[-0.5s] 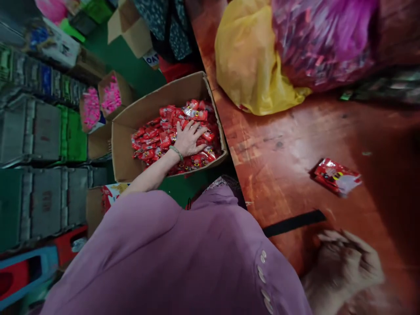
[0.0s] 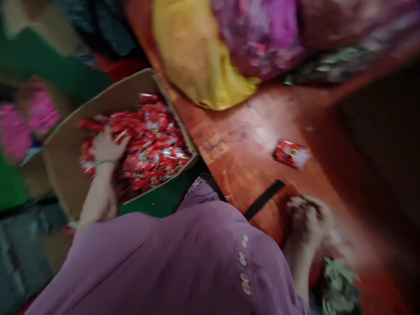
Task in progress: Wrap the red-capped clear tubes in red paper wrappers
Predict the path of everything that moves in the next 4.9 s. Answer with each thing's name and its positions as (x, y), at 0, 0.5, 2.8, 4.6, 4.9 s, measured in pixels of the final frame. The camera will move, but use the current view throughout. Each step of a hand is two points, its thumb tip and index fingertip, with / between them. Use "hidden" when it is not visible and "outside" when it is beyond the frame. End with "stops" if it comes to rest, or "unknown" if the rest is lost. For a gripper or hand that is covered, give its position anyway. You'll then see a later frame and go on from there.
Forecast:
bunch of red-capped clear tubes: outside outside outside (363, 204) (363, 204)
right hand: (301, 201)/(301, 197) (305, 217)/(299, 214) outside outside outside

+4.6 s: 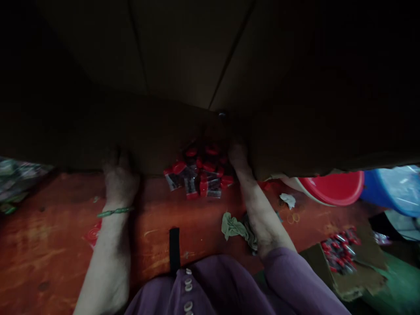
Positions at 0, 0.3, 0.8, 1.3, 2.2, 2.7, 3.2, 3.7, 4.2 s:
bunch of red-capped clear tubes: (199, 171) (199, 171) (197, 166) (197, 171) (187, 178) (190, 187) (190, 200) (191, 211) (195, 214)
left hand: (134, 165)/(130, 144) (132, 167)/(134, 142) (211, 172)/(224, 166) (224, 170)/(227, 159) (214, 223)/(213, 212) (204, 217)/(206, 201) (186, 214)/(190, 202) (179, 201)/(180, 188) (201, 128)/(198, 119)
right hand: (232, 144)/(228, 134) (231, 146)/(224, 137) (224, 164)/(211, 170) (242, 149)/(236, 151) (216, 157)/(212, 163) (230, 185)/(226, 176) (216, 193)/(211, 186) (204, 191)/(199, 184) (225, 106)/(224, 110)

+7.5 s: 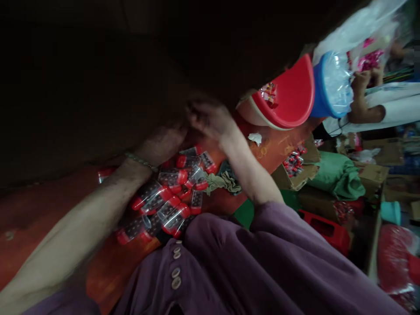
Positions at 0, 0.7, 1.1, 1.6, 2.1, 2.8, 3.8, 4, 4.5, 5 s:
bunch of red-capped clear tubes: (167, 197) (167, 197) (172, 189) (165, 192) (156, 202) stops
small dark beads: hidden (214, 145) hidden hidden hidden hidden (207, 130) stops
left hand: (179, 134)/(184, 132) (204, 127)/(200, 131) (198, 149)/(194, 141) (192, 183)/(184, 159) (140, 239)/(127, 229) (117, 269)/(103, 264) (175, 204)/(176, 206) (176, 197)/(177, 203) (179, 192)/(183, 192) (176, 197)/(176, 198)
right hand: (195, 109)/(191, 105) (216, 133)/(214, 139) (215, 129)/(215, 129) (205, 131)/(198, 121) (204, 133)/(198, 122) (208, 140)/(199, 128) (190, 185)/(181, 183) (191, 185)/(182, 184) (188, 187)/(181, 186) (182, 205)/(171, 191)

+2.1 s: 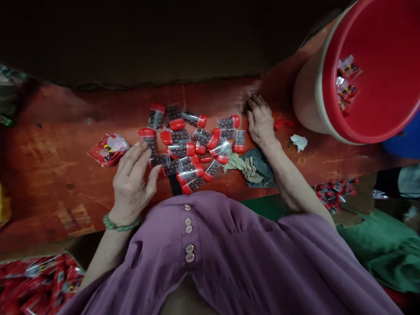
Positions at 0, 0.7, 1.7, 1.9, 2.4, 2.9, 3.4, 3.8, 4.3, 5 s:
clear tube with red flip cap: hidden hidden hidden hidden hidden (198, 155) (196, 152) (200, 137) (180, 125) (175, 145)
left hand: (160, 168)/(157, 148) (136, 180)/(131, 168) (194, 159)/(194, 164) (197, 154)/(195, 162) (201, 152)/(203, 157) (199, 151)/(198, 154) (197, 150)/(200, 148) (194, 141)/(201, 128) (187, 132)/(185, 118) (189, 162)/(193, 136)
right hand: (247, 112)/(245, 100) (250, 115)/(245, 103) (213, 153)/(206, 148) (214, 153)/(206, 149) (210, 153)/(204, 151) (202, 159)/(197, 145) (199, 159)/(195, 141) (204, 149)/(202, 128) (200, 128)/(196, 100) (189, 132)/(189, 114)

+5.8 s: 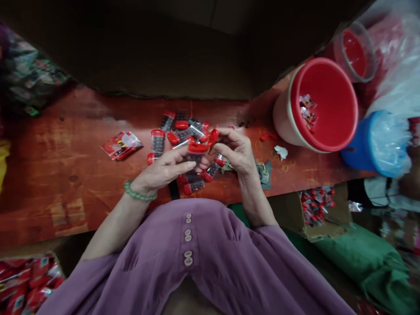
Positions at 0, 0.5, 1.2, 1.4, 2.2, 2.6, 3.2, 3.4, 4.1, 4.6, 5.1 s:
clear tube with red flip cap: (198, 155) (153, 153) (165, 150) (159, 147) (153, 155) (153, 156) (158, 158) (159, 157) (196, 144) (193, 133) (199, 129)
left hand: (200, 162)/(207, 152) (161, 159)/(166, 150) (172, 155)/(176, 146) (167, 151)/(170, 143) (160, 160)/(164, 150) (162, 162)/(167, 152) (166, 165)/(170, 154) (166, 165)/(172, 152) (203, 149)/(205, 144) (200, 145)/(202, 133) (207, 140)/(209, 132)
right hand: (216, 139)/(213, 129) (193, 144)/(187, 141) (186, 174)/(183, 169) (190, 174)/(188, 169) (191, 180)/(187, 174) (200, 192)/(195, 190) (206, 195)/(196, 181) (198, 187)/(196, 169) (243, 123)/(238, 123) (243, 118)/(241, 121) (205, 110)/(202, 116)

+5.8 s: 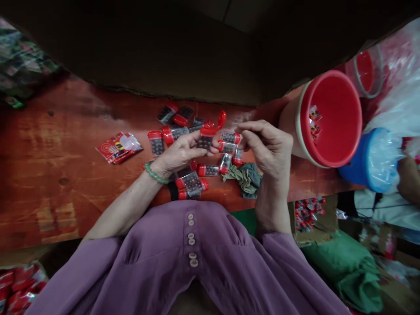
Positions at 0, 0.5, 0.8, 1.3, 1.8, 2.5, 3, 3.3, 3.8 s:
clear tube with red flip cap: (207, 136) (209, 134) (213, 138) (215, 136) (212, 143) (211, 138) (210, 143) (209, 144) (199, 145)
left hand: (214, 153)/(216, 142) (217, 147)/(219, 134) (221, 150)/(223, 137) (221, 148)/(223, 138) (218, 149)/(225, 137) (218, 153)/(221, 150) (220, 155)/(217, 157) (225, 152)/(216, 155) (212, 153)/(208, 152)
right hand: (241, 131)/(234, 128) (252, 158)/(250, 152) (246, 162)/(247, 156) (241, 160)/(240, 161) (221, 135)/(215, 137) (226, 127)/(220, 115) (196, 168)/(206, 125) (203, 160)/(203, 127) (194, 163)/(192, 129)

